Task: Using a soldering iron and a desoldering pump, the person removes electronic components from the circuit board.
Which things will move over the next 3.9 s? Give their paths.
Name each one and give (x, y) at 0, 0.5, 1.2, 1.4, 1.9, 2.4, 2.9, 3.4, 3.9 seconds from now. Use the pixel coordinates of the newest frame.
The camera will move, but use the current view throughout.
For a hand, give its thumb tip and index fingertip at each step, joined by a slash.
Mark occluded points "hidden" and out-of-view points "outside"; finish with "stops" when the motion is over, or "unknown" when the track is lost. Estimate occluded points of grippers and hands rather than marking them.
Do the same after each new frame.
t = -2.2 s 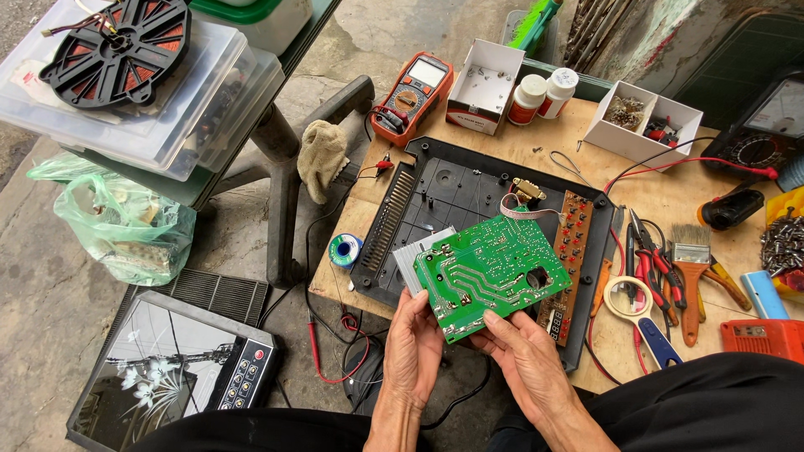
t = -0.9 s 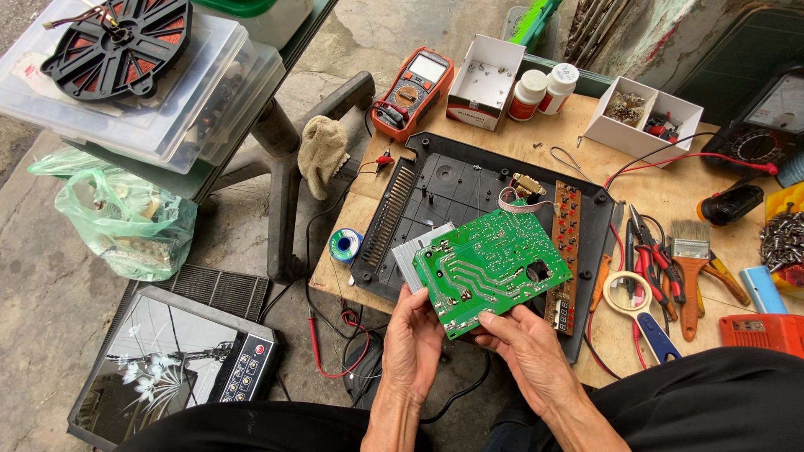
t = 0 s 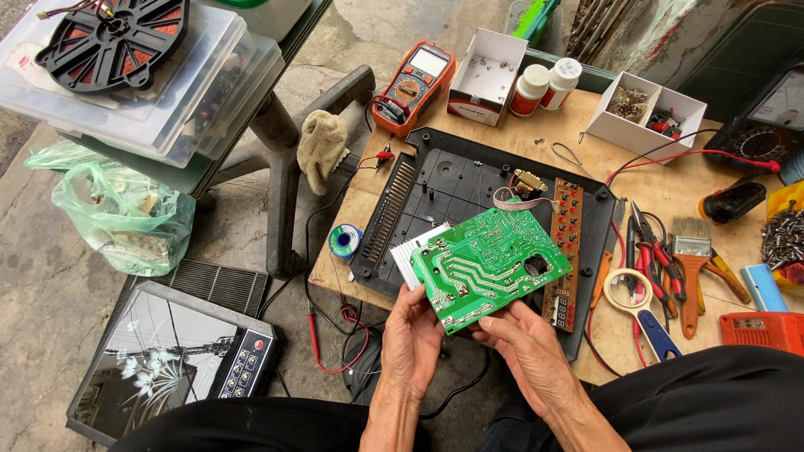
right hand: (484, 326)/(479, 305) (486, 322)/(482, 307) (486, 324)/(482, 310) (486, 324)/(482, 310) (485, 324)/(482, 311) (477, 325)/(473, 306) (475, 328)/(474, 307) (479, 320)/(473, 306) (497, 289)/(482, 298)

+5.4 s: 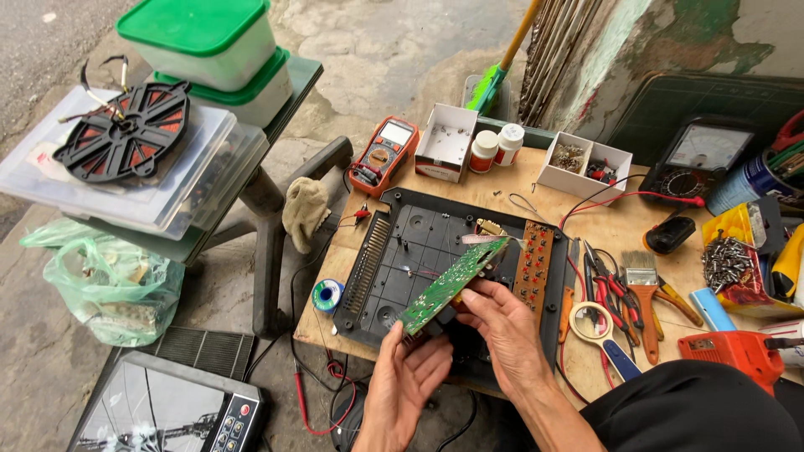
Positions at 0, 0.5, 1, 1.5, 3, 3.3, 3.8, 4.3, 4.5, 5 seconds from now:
green and yellow circuit board with heat sink: (452, 289) (434, 267) (425, 280) (439, 291) (434, 298) stops
magnifying glass with blue handle: (602, 339) (602, 339) (602, 339) (602, 339) (611, 345) (618, 350) (626, 344) (602, 324) (553, 315) (467, 304)
left hand: (398, 331)/(429, 334) (409, 321)/(399, 288) (402, 320)/(399, 305) (406, 332)/(395, 312) (383, 318)/(392, 321) stops
right hand: (466, 301)/(462, 289) (440, 279)/(435, 272) (421, 294)/(410, 279) (431, 341)/(423, 322) (607, 366)/(639, 358) (616, 366)/(646, 357) (624, 358)/(642, 365) (610, 338)/(601, 345) (565, 332)/(557, 331) (478, 313)/(467, 324)

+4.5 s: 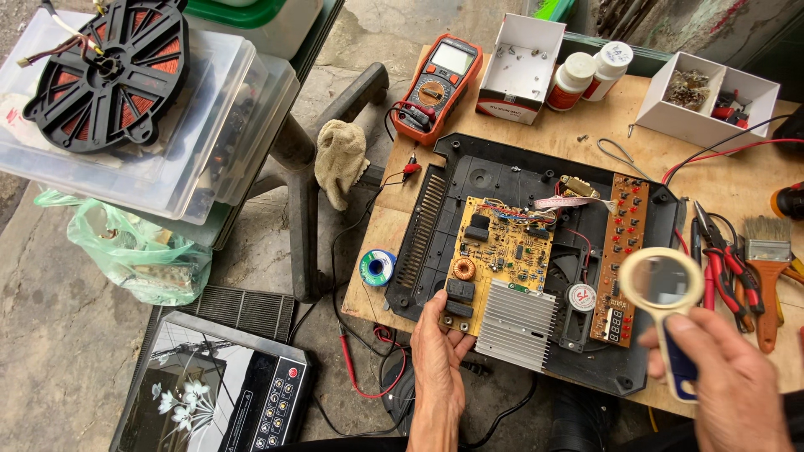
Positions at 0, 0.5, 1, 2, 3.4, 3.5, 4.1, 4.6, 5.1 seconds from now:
magnifying glass with blue handle: (666, 308) (558, 296) (477, 356) (478, 363) (477, 366) (476, 367) (478, 367) (479, 368) (483, 361)
left hand: (440, 303)/(447, 298) (439, 304)/(448, 299) (443, 310)/(457, 310) (438, 306)/(455, 307) (437, 304)/(451, 317) stops
right hand: (675, 327)/(661, 321) (566, 303)/(548, 312) (486, 346)/(462, 348) (486, 354)/(464, 337) (488, 360)/(465, 337) (487, 360)/(467, 335) (490, 360)/(469, 340) (490, 360)/(466, 341) (494, 354)/(475, 336)

